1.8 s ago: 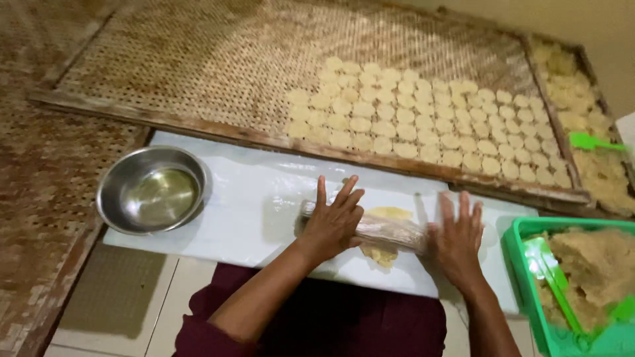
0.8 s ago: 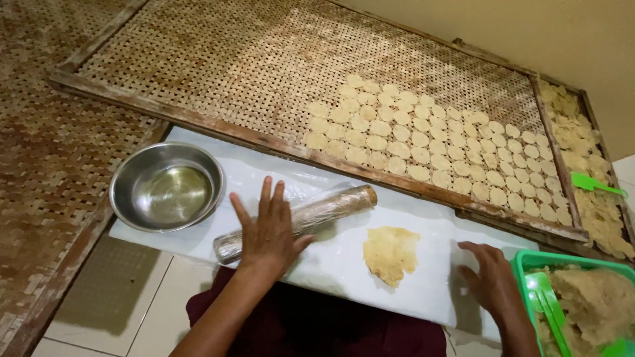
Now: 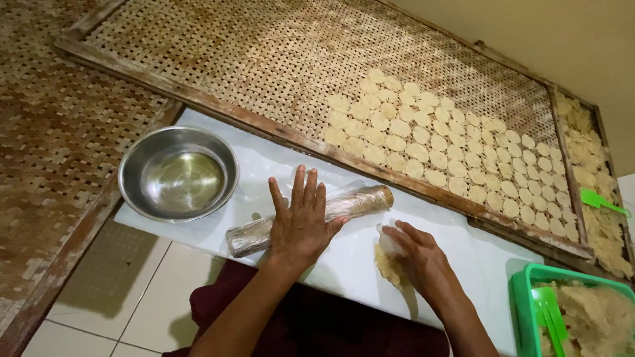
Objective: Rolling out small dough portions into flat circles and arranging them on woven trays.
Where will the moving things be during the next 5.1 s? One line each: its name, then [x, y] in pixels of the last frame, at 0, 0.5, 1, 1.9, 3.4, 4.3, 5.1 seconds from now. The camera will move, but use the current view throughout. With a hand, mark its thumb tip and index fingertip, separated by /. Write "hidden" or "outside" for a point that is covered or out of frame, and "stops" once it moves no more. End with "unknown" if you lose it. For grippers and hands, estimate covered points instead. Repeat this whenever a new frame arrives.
small yellow dough portion: [391, 264] [391, 264] [391, 264] [391, 264] [396, 265] [406, 266] [406, 268]
small translucent plastic cutter cup: [393, 243] [392, 241] [392, 239] [394, 244] [449, 282] stops
right hand: [396, 262]/[385, 229] [398, 256]/[385, 228] [394, 255]/[387, 224] [398, 259]/[385, 229] [397, 246]/[391, 233] [422, 234]/[412, 232] [415, 246]/[409, 233]

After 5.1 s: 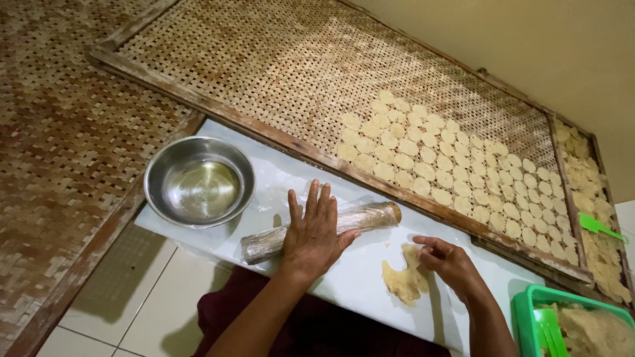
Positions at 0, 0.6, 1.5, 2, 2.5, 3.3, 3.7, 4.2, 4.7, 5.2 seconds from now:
small yellow dough portion: [408, 278] [409, 277] [407, 277] [411, 274] [411, 275] [405, 263] [407, 256] [395, 250] [400, 250] [405, 265]
left hand: [357, 231]/[331, 199] [358, 233]/[331, 200] [359, 233]/[333, 200] [360, 233]/[333, 200] [360, 233]/[334, 200] [361, 234]/[335, 200] [361, 234]/[335, 199] [369, 265]/[379, 243] [331, 243]/[335, 203] [329, 236]/[332, 202]
right hand: [420, 256]/[414, 243] [426, 252]/[421, 249] [426, 282]/[430, 262] [443, 251]/[439, 237] [442, 246]/[436, 234] [434, 234]/[425, 216] [448, 228]/[440, 212] [446, 230]/[438, 214] [424, 269]/[419, 248] [421, 289]/[420, 275]

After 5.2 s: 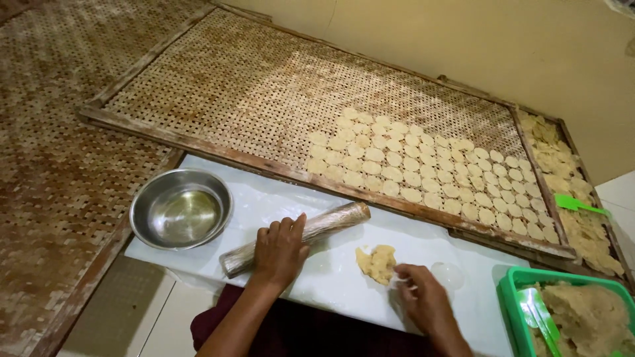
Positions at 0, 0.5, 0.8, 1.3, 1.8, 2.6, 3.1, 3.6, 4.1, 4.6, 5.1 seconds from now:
plastic-wrapped wooden rolling pin: [296, 238] [336, 247] [345, 258] [300, 238] [300, 240] [294, 238] [305, 241] [331, 245] [340, 243] [343, 228] [334, 247]
small yellow dough portion: [377, 263] [362, 297] [362, 297] [362, 297] [364, 294] [364, 227] [362, 262] stops
left hand: [305, 246]/[302, 214] [341, 265]/[344, 229] [344, 274]/[355, 242] [308, 252]/[301, 213] [308, 256]/[300, 217] [302, 254]/[293, 216] [314, 256]/[305, 219] [338, 263]/[338, 225] [364, 251]/[353, 222] [354, 206]/[356, 177] [347, 255]/[341, 219]
right hand: [397, 284]/[395, 271] [403, 292]/[399, 280] [407, 286]/[410, 248] [383, 268]/[366, 252] [369, 333]/[371, 299] [375, 240]/[373, 227] [388, 300]/[378, 262] [439, 296]/[433, 263] [388, 232]/[382, 214] [387, 211]/[391, 189] [376, 256]/[386, 227]

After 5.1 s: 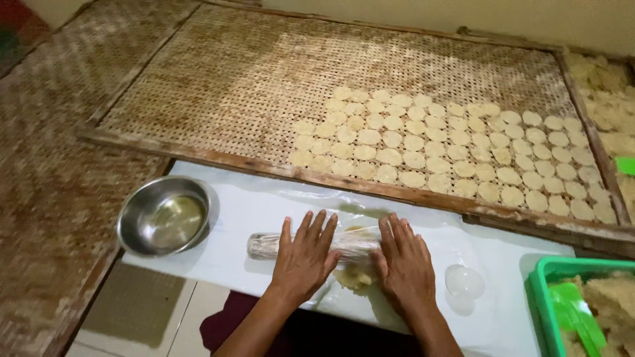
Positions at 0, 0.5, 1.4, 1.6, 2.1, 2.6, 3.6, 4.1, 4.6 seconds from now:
plastic-wrapped wooden rolling pin: [327, 247] [327, 239] [336, 261] [339, 249] [348, 213] [343, 233] [349, 205] [346, 215] [342, 237]
left hand: [342, 254]/[332, 217] [343, 236]/[330, 221] [348, 273]/[330, 237] [346, 246]/[339, 209] [345, 177]/[346, 148] [345, 218]/[342, 187] [347, 164]/[342, 135] [350, 192]/[348, 158] [348, 229]/[337, 196]
right hand: [374, 253]/[385, 221] [376, 234]/[374, 211] [383, 260]/[388, 249] [384, 233]/[383, 217] [390, 181]/[402, 155] [394, 221]/[397, 195] [396, 170]/[410, 145] [394, 188]/[407, 163] [396, 228]/[409, 201]

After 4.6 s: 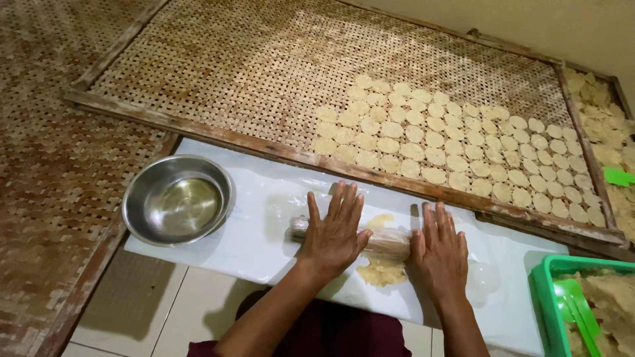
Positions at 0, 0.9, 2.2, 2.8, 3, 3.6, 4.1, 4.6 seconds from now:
plastic-wrapped wooden rolling pin: [361, 239] [365, 261] [363, 254] [317, 226] [306, 224] stops
small translucent plastic cutter cup: [482, 278] [482, 278] [482, 278] [482, 278] [465, 280] [367, 248] [365, 243] [364, 243]
left hand: [370, 232]/[359, 197] [360, 275]/[358, 231] [370, 261]/[351, 223] [312, 248]/[296, 228] [304, 246]/[286, 227] [324, 217]/[301, 196] stops
right hand: [416, 234]/[428, 208] [412, 288]/[415, 257] [419, 244]/[431, 215] [473, 283]/[475, 258] [458, 288]/[459, 260] [377, 260]/[359, 231] stops

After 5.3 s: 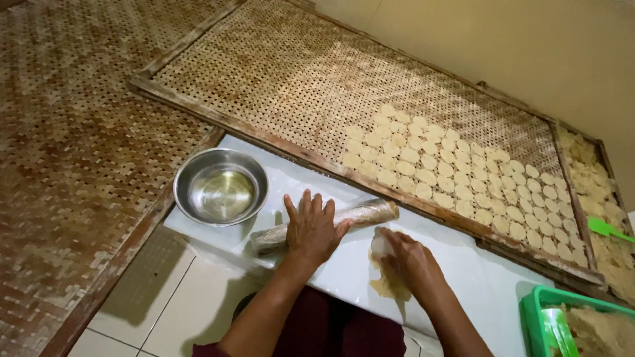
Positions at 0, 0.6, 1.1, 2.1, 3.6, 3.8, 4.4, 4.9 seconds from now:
small translucent plastic cutter cup: [384, 247] [382, 250] [382, 247] [381, 246] [379, 245] [411, 233] [433, 255] [452, 273]
right hand: [383, 260]/[380, 231] [393, 260]/[376, 239] [391, 261]/[376, 236] [383, 256]/[379, 233] [375, 256]/[376, 228] [407, 244]/[414, 217] [416, 248]/[407, 238] [377, 251]/[379, 246]

